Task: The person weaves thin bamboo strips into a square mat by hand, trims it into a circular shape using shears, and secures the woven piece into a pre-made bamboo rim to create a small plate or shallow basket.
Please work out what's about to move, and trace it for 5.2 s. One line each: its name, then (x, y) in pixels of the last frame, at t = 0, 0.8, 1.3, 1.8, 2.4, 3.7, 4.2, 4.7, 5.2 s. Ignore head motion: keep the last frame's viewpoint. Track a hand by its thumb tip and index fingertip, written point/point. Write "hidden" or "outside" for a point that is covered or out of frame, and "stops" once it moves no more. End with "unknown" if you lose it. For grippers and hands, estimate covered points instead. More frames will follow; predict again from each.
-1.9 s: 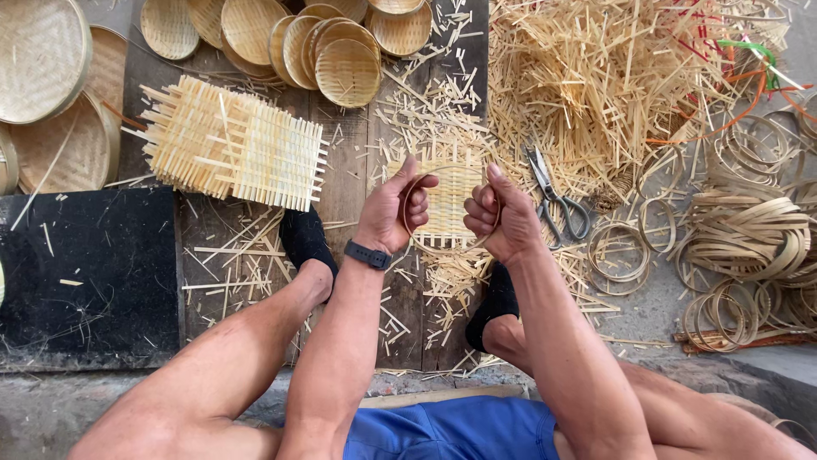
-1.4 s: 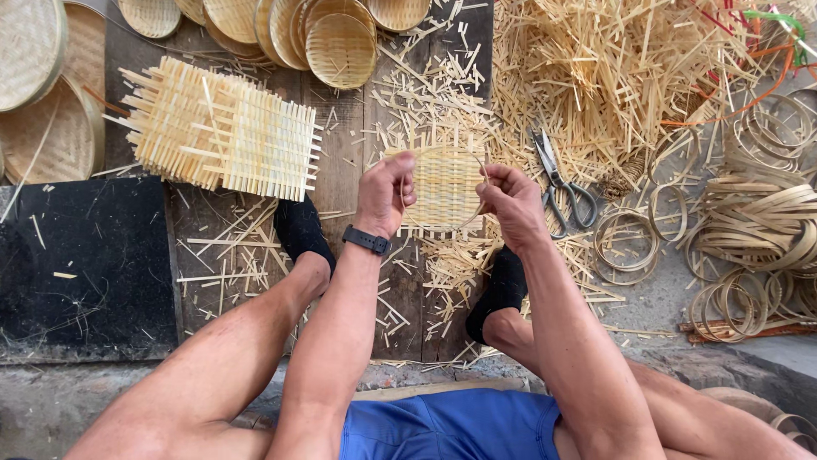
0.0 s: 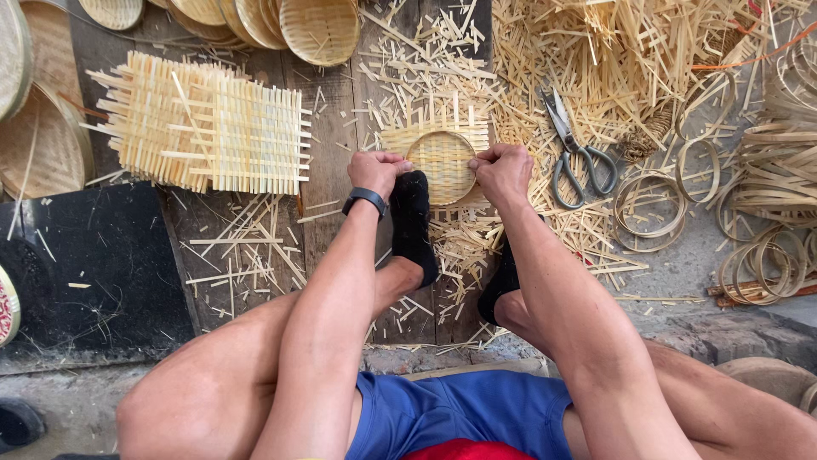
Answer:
thin bamboo ring: (440, 167) (442, 172) (450, 176) (447, 180) (450, 153) (450, 171) (451, 174) stops
woven bamboo mat: (437, 162) (437, 162) (450, 168) (447, 169) (459, 155) (440, 152) (447, 151) stops
large metal shears: (572, 148) (572, 148) (572, 148) (572, 148) (572, 148) (520, 197) (519, 173) stops
left hand: (411, 162)/(401, 156) (414, 164)/(405, 157) (460, 132)/(461, 135) (452, 136)/(445, 146) (451, 156)/(447, 132) (452, 181)/(449, 145) (468, 179)/(448, 150) (462, 185)/(445, 154) (453, 193)/(453, 162)
right hand: (472, 163)/(477, 160) (472, 162)/(483, 161) (434, 202)/(435, 219) (467, 155)/(471, 163) (657, 109)/(679, 114) (514, 217)/(543, 201) (524, 188)/(552, 171) stops

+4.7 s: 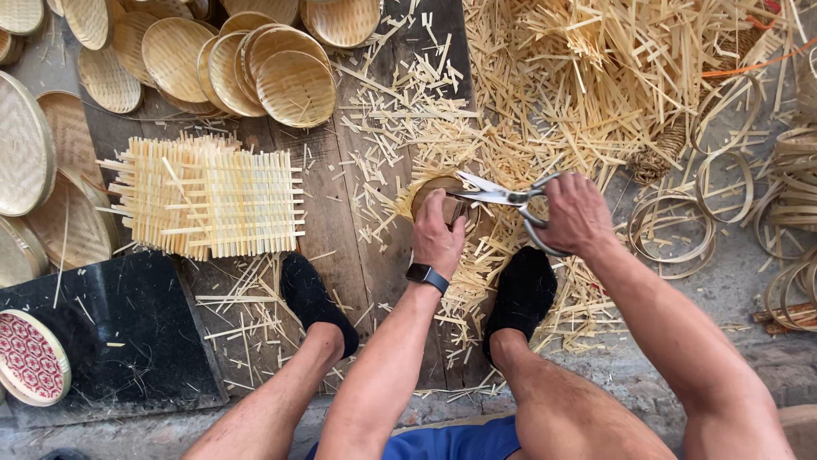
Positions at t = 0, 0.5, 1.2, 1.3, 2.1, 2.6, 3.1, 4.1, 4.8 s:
thin bamboo ring: (444, 207) (445, 211) (437, 207) (442, 209) (449, 210) (447, 214) (451, 217) (457, 222) (458, 228)
woven bamboo mat: (428, 194) (432, 193) (426, 193) (429, 196) (444, 190) hidden hidden hidden hidden
round wooden mold with block handle: (446, 204) (445, 208) (437, 204) (443, 206) (452, 208) (450, 213) (454, 215) (456, 223) (458, 227)
large metal shears: (518, 199) (517, 200) (510, 196) (518, 196) (514, 194) (520, 197) (522, 196) (574, 160) (574, 160)
left hand: (461, 217)/(439, 188) (453, 226)/(449, 195) (449, 223)/(442, 190) (456, 224)/(443, 191) (455, 225)/(454, 190) (438, 234)/(453, 200) (443, 238)/(466, 210) (442, 203)/(429, 187) (435, 210)/(429, 204)
right hand: (529, 217)/(560, 196) (525, 217)/(556, 194) (533, 201)/(553, 192) (539, 206)/(562, 194) (534, 204)/(558, 191) (544, 203)/(566, 196) (555, 198)/(567, 191) (501, 214)/(501, 210) (492, 209)/(497, 224)

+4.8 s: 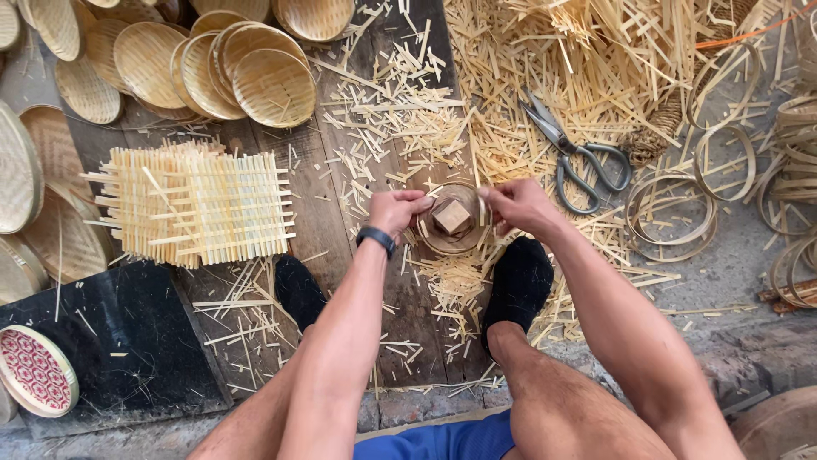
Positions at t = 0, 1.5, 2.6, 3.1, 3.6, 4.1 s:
thin bamboo ring: (452, 218) (421, 214) hidden hidden hidden (139, 47)
woven bamboo mat: hidden (421, 214) hidden hidden hidden (139, 47)
round wooden mold with block handle: (452, 217) (463, 214) (440, 191) (452, 190) (445, 190) (440, 197)
woven bamboo mat: (239, 207) (239, 207) (239, 207) (239, 207) (264, 184) (266, 187)
left hand: (428, 201)/(422, 195) (409, 187)/(420, 189) (400, 197)/(407, 176) (369, 206)/(374, 199) (236, 208)/(208, 211) (268, 213)/(259, 209)
right hand: (484, 197)/(491, 212) (465, 221)/(473, 216) (450, 198)/(447, 189) (467, 201)/(468, 207) (456, 205)/(456, 213) (454, 212)/(454, 218)

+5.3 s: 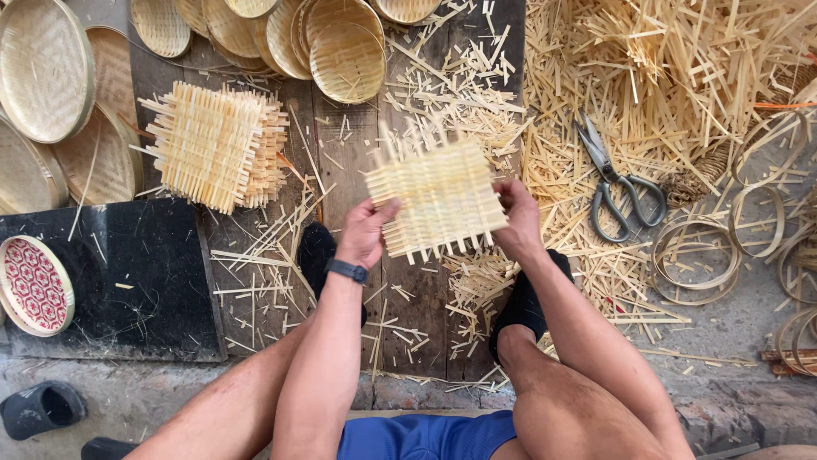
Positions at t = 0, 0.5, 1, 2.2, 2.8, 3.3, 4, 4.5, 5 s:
woven bamboo mat: (437, 198) (454, 209) (451, 210) (451, 220) stops
thin bamboo ring: hidden hidden hidden (581, 250) (516, 303) (456, 203) (468, 230) (467, 227) (458, 208)
left hand: (394, 203)/(398, 194) (427, 209)/(420, 192) (423, 216)/(418, 202) (515, 188)/(533, 188) (457, 171)/(468, 247) (382, 155)/(421, 186) (441, 177)/(432, 191) (431, 170)/(430, 200) (411, 168)/(422, 185)
right hand: (480, 204)/(489, 193) (490, 209)/(496, 201) (486, 212)/(502, 202) (674, 242)/(646, 250) (478, 255)/(476, 234) (497, 186)/(494, 163) (509, 174)/(527, 228) (510, 177)/(511, 219) (494, 206)/(496, 202)

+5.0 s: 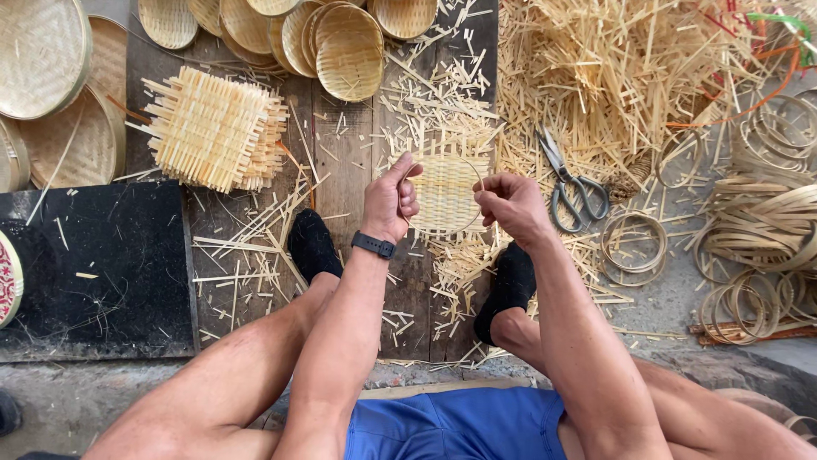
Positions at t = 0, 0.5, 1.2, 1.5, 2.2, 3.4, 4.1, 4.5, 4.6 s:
round wooden mold with block handle: hidden hidden hidden hidden hidden hidden (450, 191) (438, 211) (435, 214)
large metal shears: (568, 180) (568, 180) (568, 180) (568, 180) (568, 180) (568, 180) (568, 180) (555, 187) (555, 194)
thin bamboo ring: (444, 194) (440, 202) (437, 199) (439, 199) (445, 203) (450, 212) (447, 190) (435, 212) (433, 215)
left hand: (406, 157)/(414, 173) (409, 193)/(407, 191) (409, 191)/(405, 186) (411, 196)/(406, 190) (417, 191)/(411, 185) (460, 172)/(453, 178) (450, 198)/(471, 198) (447, 228)/(442, 197) (450, 221)/(438, 190)
right hand: (475, 192)/(475, 191) (475, 201)/(476, 196) (471, 197)/(472, 193) (470, 195)/(474, 192) (471, 202)/(477, 198) (468, 191)/(474, 208) (614, 181)/(622, 190) (553, 219)/(580, 199) (552, 226)/(572, 211)

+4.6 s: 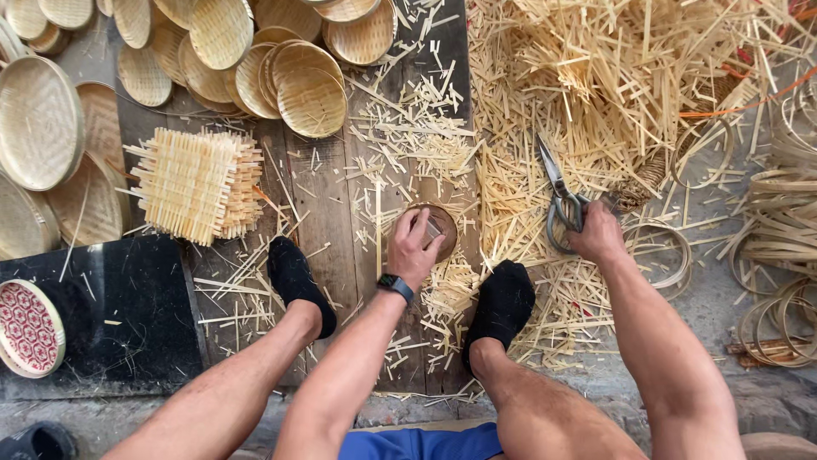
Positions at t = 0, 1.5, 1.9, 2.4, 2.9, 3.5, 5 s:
round wooden mold with block handle: (428, 233) (441, 225) (439, 226) (441, 222) (444, 224) stops
large metal shears: (563, 195) (510, 221) (500, 216) (510, 217) (516, 215) (502, 216) (494, 215)
thin bamboo ring: (425, 234) (440, 225) (439, 228) (440, 223) (443, 226) stops
left hand: (445, 239)/(428, 207) (443, 243)/(442, 214) (434, 242)/(452, 217) (436, 244)/(443, 212) (451, 249)/(452, 219) (433, 241)/(459, 230) (451, 249)/(460, 225)
right hand: (562, 232)/(585, 213) (529, 229)/(551, 225) (518, 222)/(538, 212) (537, 225)/(550, 216) (538, 221)/(556, 214) (517, 233)/(542, 210) (514, 233)/(533, 211)

